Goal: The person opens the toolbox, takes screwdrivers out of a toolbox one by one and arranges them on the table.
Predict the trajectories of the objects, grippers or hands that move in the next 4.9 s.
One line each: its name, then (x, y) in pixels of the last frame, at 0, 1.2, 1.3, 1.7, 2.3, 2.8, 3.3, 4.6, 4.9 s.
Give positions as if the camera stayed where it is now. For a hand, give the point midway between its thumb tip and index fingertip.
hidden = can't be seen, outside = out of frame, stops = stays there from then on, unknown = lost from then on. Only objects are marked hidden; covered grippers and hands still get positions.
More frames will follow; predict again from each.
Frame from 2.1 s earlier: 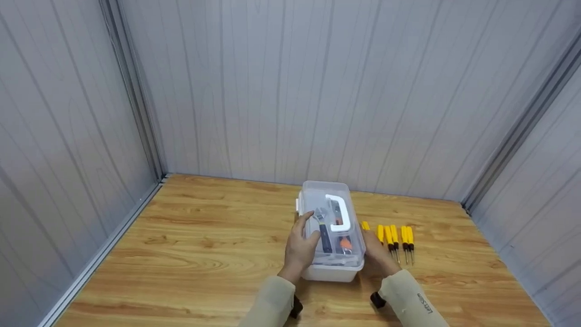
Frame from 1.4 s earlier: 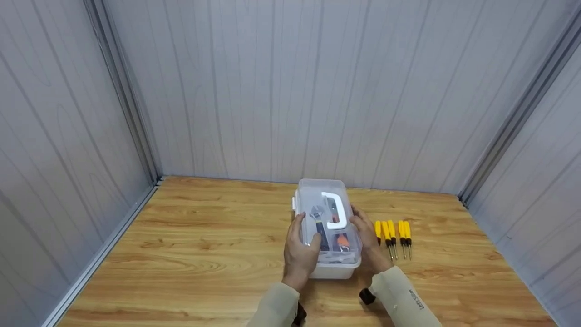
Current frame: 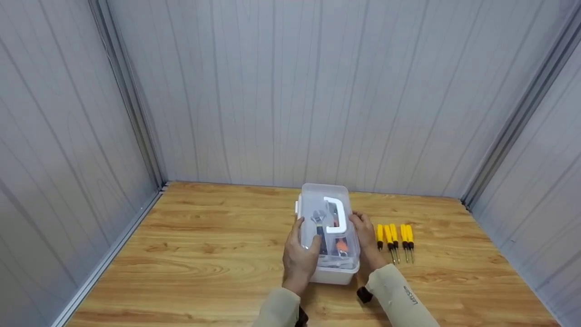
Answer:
left hand: (307, 224) (302, 222) (302, 222) (300, 221) (298, 222) (295, 220) (292, 220) (288, 223) (287, 222)
right hand: (348, 211) (345, 192) (344, 193) (347, 194) stops

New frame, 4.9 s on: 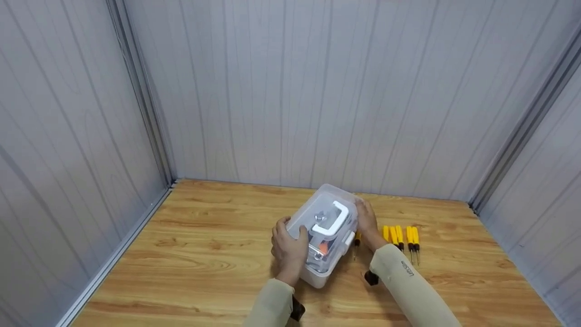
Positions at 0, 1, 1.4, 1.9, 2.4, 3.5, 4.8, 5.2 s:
left hand: (294, 220) (289, 227) (283, 219) (284, 220) (281, 219) (279, 213) stops

